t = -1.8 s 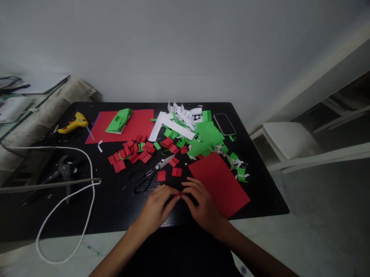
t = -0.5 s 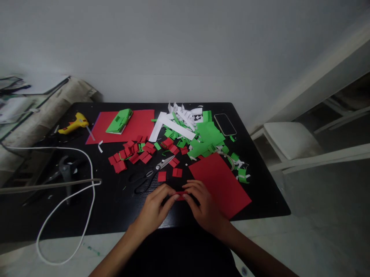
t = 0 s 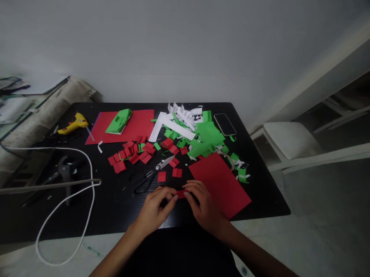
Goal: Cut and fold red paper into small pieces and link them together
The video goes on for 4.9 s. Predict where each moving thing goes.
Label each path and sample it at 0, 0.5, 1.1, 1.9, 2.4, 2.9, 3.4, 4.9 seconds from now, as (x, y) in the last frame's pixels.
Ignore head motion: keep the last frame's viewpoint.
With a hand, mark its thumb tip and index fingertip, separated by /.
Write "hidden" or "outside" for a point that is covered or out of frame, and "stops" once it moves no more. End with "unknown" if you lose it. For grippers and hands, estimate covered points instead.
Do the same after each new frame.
small folded red paper piece: (180, 195) (166, 180) hidden hidden hidden hidden hidden hidden
small folded red paper piece: (162, 177) (162, 177) (162, 177) (167, 173) (169, 170) (169, 178) (170, 187) (168, 187)
small folded red paper piece: (177, 173) (177, 173) (177, 173) (177, 173) (180, 172) (181, 184) (175, 186) (181, 184)
left hand: (176, 197)/(177, 195) (161, 180)/(160, 181) (147, 173)/(146, 170) (171, 187)/(174, 177) (179, 189)/(183, 176) (175, 193)/(181, 184) (169, 192)/(175, 183) (167, 186)/(167, 184)
right hand: (187, 193)/(182, 192) (187, 193)/(182, 195) (186, 194)/(182, 196) (187, 194)/(182, 196) (187, 194)/(182, 196) (181, 192)/(181, 178) (177, 193)/(177, 181) (183, 192)/(181, 181)

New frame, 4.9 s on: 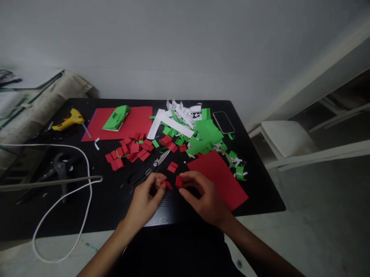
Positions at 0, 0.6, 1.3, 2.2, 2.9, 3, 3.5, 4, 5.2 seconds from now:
small folded red paper piece: (166, 184) (167, 191) (170, 189) (168, 189) (167, 187) (167, 188) (168, 193) (169, 190) (175, 188)
small folded red paper piece: (179, 182) (173, 191) (177, 192) (176, 189) (177, 188) (177, 188) (178, 190) (177, 189) (181, 186)
left hand: (165, 183)/(166, 181) (170, 187)/(167, 183) (175, 189)/(173, 183) (172, 188)/(168, 183) (171, 187)/(166, 184) (172, 188)/(167, 185) (176, 199)/(176, 186) (170, 192)/(170, 189) (170, 194)/(171, 192)
right hand: (182, 190)/(180, 178) (176, 198)/(171, 184) (177, 198)/(169, 187) (177, 196)/(174, 180) (175, 192)/(175, 182) (175, 192)/(175, 183) (177, 188)/(175, 183) (176, 187)/(177, 183) (175, 192)/(177, 183)

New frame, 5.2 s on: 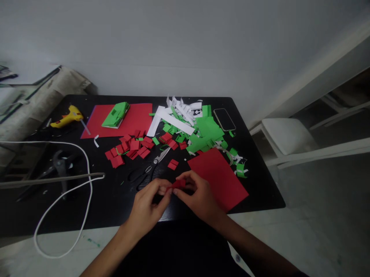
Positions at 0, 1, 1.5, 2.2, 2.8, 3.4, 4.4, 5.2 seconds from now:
small folded red paper piece: (173, 165) (173, 165) (174, 164) (174, 183) (171, 184) (172, 185) (171, 181) (172, 180)
left hand: (170, 191)/(172, 189) (169, 179)/(170, 170) (175, 167)/(172, 161) (177, 188)/(180, 179) (174, 189)/(178, 180) (175, 189)/(179, 182) (171, 182)/(172, 180) (174, 183)/(177, 177)
right hand: (175, 190)/(178, 180) (188, 181)/(186, 177) (189, 183)/(187, 182) (185, 182)/(183, 181) (182, 182)/(178, 178) (177, 187)/(179, 181) (181, 183)/(180, 179) (184, 181)/(182, 176)

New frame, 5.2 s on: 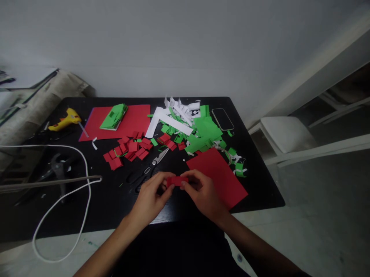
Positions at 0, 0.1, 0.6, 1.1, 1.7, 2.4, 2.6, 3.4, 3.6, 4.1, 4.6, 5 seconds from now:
small folded red paper piece: (176, 181) (176, 181) (179, 181) (167, 180) (155, 186) (161, 182) (160, 185) (158, 184) (158, 180) (153, 176) (165, 187) (163, 188)
small folded red paper piece: (183, 181) (183, 181) (185, 180) (173, 179) (161, 183) (166, 179) (166, 182) (160, 171) (160, 170) (157, 168) (171, 184) (170, 185)
small folded red paper piece: (170, 182) (170, 182) (175, 183) (162, 183) (149, 189) (156, 184) (156, 187) (155, 188) (155, 186) (150, 182) (161, 189) (159, 189)
small folded red paper piece: (171, 145) (171, 145) (171, 145) (171, 145) (170, 143) (171, 181) (167, 173) (167, 184) (166, 185) (165, 188) (173, 184) (173, 184)
left hand: (172, 184)/(175, 178) (173, 185)/(176, 178) (179, 186)/(183, 178) (168, 186)/(169, 178) (160, 190)/(158, 182) (168, 186)/(166, 176) (168, 189)/(165, 178) (167, 190)/(164, 179) (166, 187)/(164, 178) (161, 184)/(161, 172) (173, 193)/(170, 181) (172, 193)/(169, 183)
right hand: (182, 182)/(180, 177) (182, 181)/(181, 177) (183, 182)/(181, 176) (180, 160)/(180, 153) (172, 146)/(169, 140) (166, 195)/(164, 178) (170, 192)/(170, 173) (174, 192)/(164, 174) (172, 193)/(163, 176) (172, 195)/(163, 182) (173, 199)/(169, 191) (172, 199)/(176, 190)

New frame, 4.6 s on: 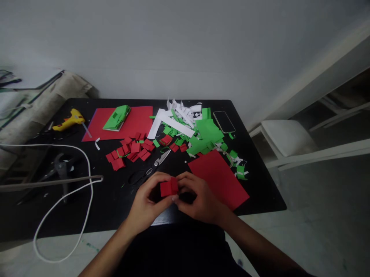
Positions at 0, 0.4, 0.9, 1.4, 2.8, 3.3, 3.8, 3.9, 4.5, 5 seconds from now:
left hand: (176, 194)/(173, 183) (174, 195)/(171, 184) (168, 193)/(173, 183) (168, 194)/(173, 184) (166, 187)/(169, 182) (167, 186)/(167, 182) (172, 187)/(176, 179) (174, 189)/(177, 178) (170, 187)/(171, 177) (168, 189)/(171, 179)
right hand: (175, 200)/(171, 192) (174, 200)/(179, 191) (178, 194)/(177, 181) (175, 192)/(174, 182) (178, 185)/(176, 179) (178, 185)/(175, 181) (180, 182)/(176, 178) (180, 182)/(176, 178) (176, 183)/(178, 175) (171, 189)/(175, 185)

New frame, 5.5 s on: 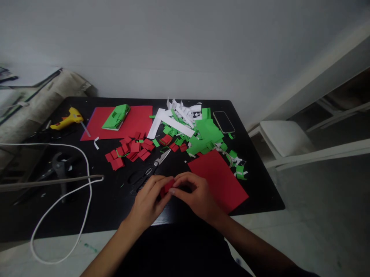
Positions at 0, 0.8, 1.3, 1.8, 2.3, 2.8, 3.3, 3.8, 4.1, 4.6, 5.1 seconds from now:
small folded red paper piece: (166, 188) (155, 189) (156, 189) (159, 187) (165, 186) (166, 187) (168, 191) (165, 188) (167, 185) stops
small folded red paper piece: (170, 185) (159, 186) (160, 186) (164, 184) (170, 184) (170, 185) (172, 188) (169, 186) (171, 183) stops
small folded red paper piece: (162, 191) (150, 192) (151, 192) (154, 189) (160, 189) (162, 190) (164, 194) (161, 192) (163, 189) stops
small folded red paper piece: (173, 182) (163, 185) (164, 185) (167, 183) (173, 182) (174, 183) (175, 186) (173, 184) (174, 181) stops
small folded red paper piece: (175, 148) (174, 148) (179, 156) (172, 179) (177, 179) (178, 178) (178, 178) (177, 178) (179, 181) (179, 181) (180, 187)
left hand: (170, 190)/(174, 179) (163, 191)/(162, 182) (165, 191)/(163, 182) (169, 189)/(167, 180) (173, 189)/(172, 179) (173, 189)/(172, 180) (172, 192)/(174, 183) (169, 191)/(170, 181) (171, 188)/(171, 179) (172, 186)/(173, 175) (173, 189)/(175, 177)
right hand: (171, 190)/(174, 187) (174, 154)/(174, 146) (179, 159)/(177, 156) (176, 182)/(171, 174) (180, 182)/(174, 174) (178, 180)/(176, 176) (179, 179)/(179, 172) (178, 180)/(181, 171) (178, 181)/(179, 170) (180, 175)/(179, 173) (174, 181)/(176, 178)

